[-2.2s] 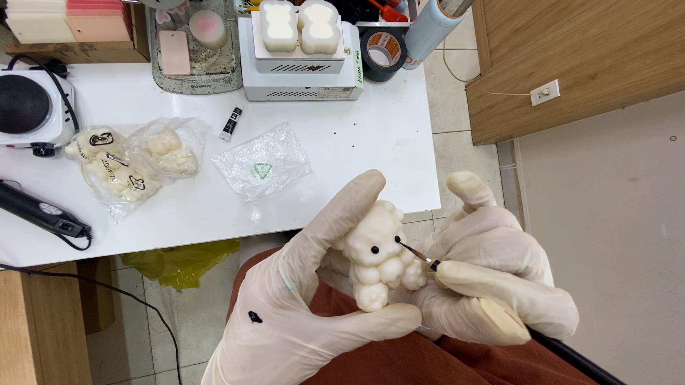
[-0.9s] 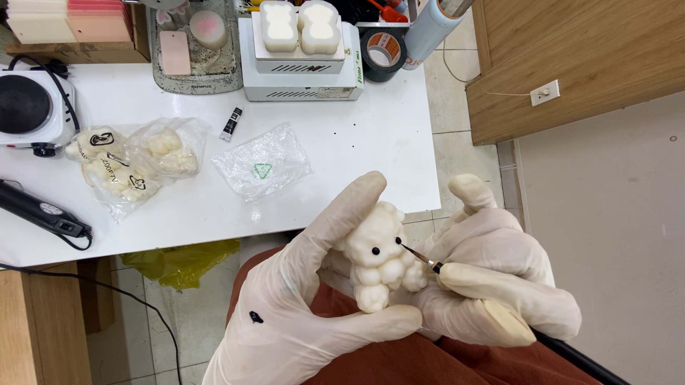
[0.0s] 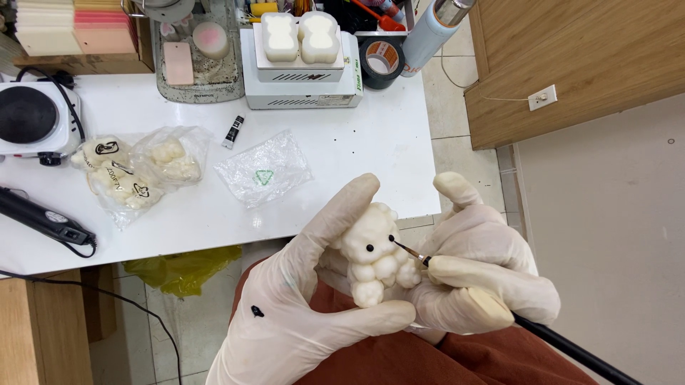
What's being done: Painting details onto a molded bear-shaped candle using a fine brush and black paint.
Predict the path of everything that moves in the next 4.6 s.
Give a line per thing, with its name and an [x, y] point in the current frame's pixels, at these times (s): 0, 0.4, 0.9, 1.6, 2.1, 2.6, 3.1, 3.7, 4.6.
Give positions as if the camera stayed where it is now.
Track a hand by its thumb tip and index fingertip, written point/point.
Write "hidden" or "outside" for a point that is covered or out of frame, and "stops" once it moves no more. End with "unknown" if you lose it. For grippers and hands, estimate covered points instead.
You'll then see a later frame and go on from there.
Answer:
small white bear candle: [374, 253] [372, 254] [374, 251] [375, 252] [367, 241] [351, 231] [350, 233] [354, 234] [335, 215]
fine black paintbrush: [522, 322] [534, 321] [538, 319] [541, 318] [585, 284] [545, 255] [542, 258] [544, 256] [551, 235]
left hand: [405, 319]/[369, 189] [406, 319]/[363, 189] [404, 318]/[361, 189] [408, 317]/[363, 187] [393, 293]/[358, 171] [396, 274]/[348, 167] [406, 280]/[353, 179] [406, 280]/[354, 177] [388, 260]/[321, 145]
right hand: [422, 262]/[455, 259] [504, 315]/[446, 262] [493, 301]/[442, 260] [488, 297]/[437, 259] [564, 258]/[499, 241] [469, 226]/[437, 235] [469, 243]/[432, 238] [473, 243]/[433, 237] [521, 213]/[470, 189]

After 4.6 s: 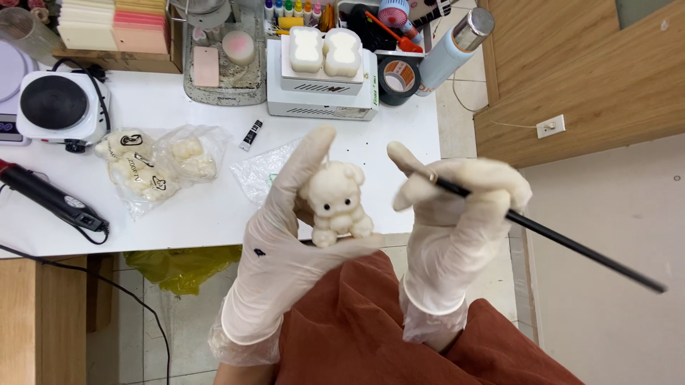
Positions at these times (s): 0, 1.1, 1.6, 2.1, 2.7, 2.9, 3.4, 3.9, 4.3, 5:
small white bear candle: [336, 203] [326, 214] [325, 222] [326, 215] [323, 221] [308, 210] [278, 187] [276, 179] [272, 180] [323, 173]
fine black paintbrush: [530, 225] [370, 220] [367, 221] [359, 219] [358, 220] [345, 208] [306, 175] [299, 168] [301, 173] [321, 174]
left hand: [383, 248]/[326, 138] [331, 236]/[317, 168] [331, 249]/[315, 176] [331, 233]/[302, 188] [308, 219]/[313, 196] [288, 204]/[291, 184] [276, 189]/[256, 157] [271, 180]/[254, 148] [273, 178]/[250, 146] [264, 215]/[225, 193]
right hand: [503, 204]/[461, 183] [334, 241]/[335, 186] [333, 242]/[332, 189] [327, 230]/[329, 186] [316, 240]/[327, 175] [305, 214]/[315, 164] [273, 162]/[278, 146] [270, 155]/[276, 139] [275, 160]/[278, 144] [305, 168]/[326, 144]

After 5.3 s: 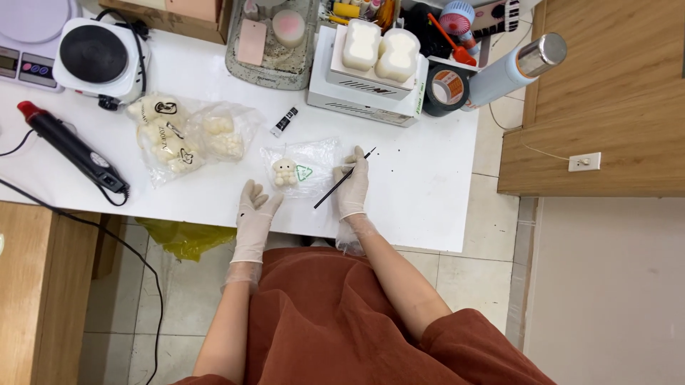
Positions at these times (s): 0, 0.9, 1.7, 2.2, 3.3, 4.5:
fine black paintbrush: [344, 179] [395, 200] [367, 183] [372, 183] [353, 196] [429, 207]
clear plastic bag with green recycling logo: [305, 168] [370, 170] [344, 149] stops
white bear candle with long wick: [222, 136] [222, 136] hidden hidden [298, 133] [308, 134]
left hand: [281, 198]/[251, 181] [291, 156]/[284, 137] [211, 116]/[210, 105] [226, 102]/[227, 99] [261, 134]/[306, 142] [340, 198]/[314, 87]
right hand: [337, 171]/[357, 147] [383, 180]/[395, 175] [352, 162]/[360, 157] [358, 159]/[366, 155] [309, 160]/[330, 148] [386, 119]/[389, 90]

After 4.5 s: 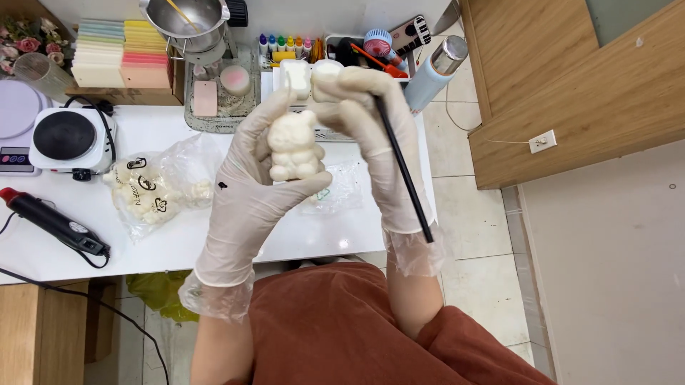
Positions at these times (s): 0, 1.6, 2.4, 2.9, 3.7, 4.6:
fine black paintbrush: [402, 166] hidden [501, 219] [475, 256] [465, 249] [460, 240]
white bear candle with long wick: [294, 148] [267, 90] [315, 148] [319, 148] [319, 149] [323, 153]
left hand: [328, 181]/[285, 96] [311, 115]/[231, 10] [349, 166]/[291, 89] [343, 169]/[293, 86] [340, 174]/[294, 92] [348, 173]/[298, 96]

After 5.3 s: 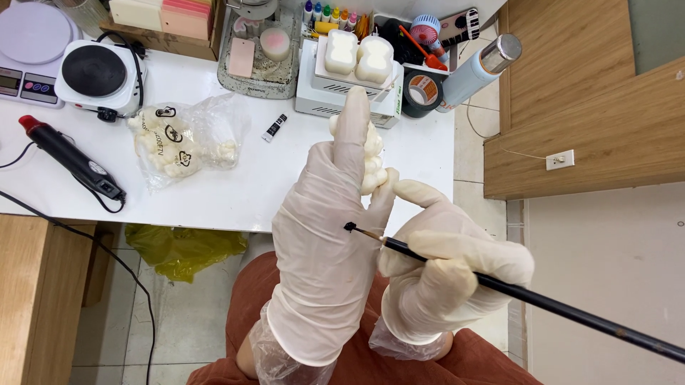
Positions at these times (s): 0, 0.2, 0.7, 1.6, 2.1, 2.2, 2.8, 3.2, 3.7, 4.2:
fine black paintbrush: [518, 292] [518, 292] [519, 280] [581, 255] [557, 266] [554, 269] [548, 268] [549, 265] [548, 262] [552, 261]
white bear candle with long wick: [371, 158] [372, 159] [370, 158] [388, 194] [392, 195] [393, 195] [401, 194] stops
left hand: [382, 181]/[352, 94] [382, 182]/[351, 96] [380, 180]/[350, 91] [427, 240]/[379, 129] [423, 238]/[394, 135] [422, 238]/[396, 133] [426, 236]/[408, 136] stops
right hand: [459, 266]/[434, 239] [455, 270]/[424, 239] [471, 270]/[445, 240] [553, 250]/[506, 228] [504, 224]/[485, 231] [496, 223]/[483, 230] [489, 217]/[481, 228] [498, 216]/[487, 228] [511, 229]/[485, 228] [509, 223]/[487, 224]

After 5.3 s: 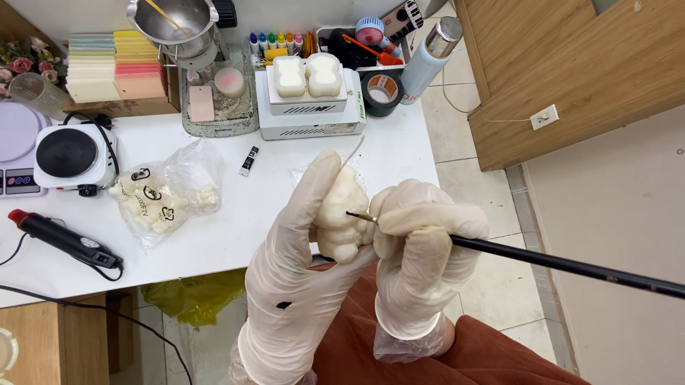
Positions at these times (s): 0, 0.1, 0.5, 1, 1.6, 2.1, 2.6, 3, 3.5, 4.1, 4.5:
fine black paintbrush: [516, 253] [522, 247] [529, 222] [532, 206] [524, 205] [522, 205] [532, 229] [519, 187] [534, 238] [522, 204] [512, 211]
white bear candle with long wick: [342, 215] [344, 214] [345, 206] [340, 207] [341, 208] [340, 205] [349, 203] [354, 209] [343, 204] [345, 211] [337, 201]
left hand: [385, 239]/[324, 165] [387, 237]/[322, 162] [386, 230]/[320, 153] [378, 226]/[315, 154] [378, 224]/[313, 154] [379, 224]/[320, 151] [391, 243]/[310, 142] [363, 240]/[299, 154] [371, 230]/[322, 157] [369, 236]/[336, 178] [362, 221]/[315, 165]
right hand: [442, 238]/[408, 221] [445, 237]/[408, 222] [431, 196]/[403, 207] [416, 184]/[395, 199] [417, 180]/[398, 199] [423, 182]/[403, 198] [447, 197]/[422, 209] [463, 172]/[432, 187] [437, 204]/[415, 221] [455, 178]/[429, 194] [422, 194]/[405, 213]

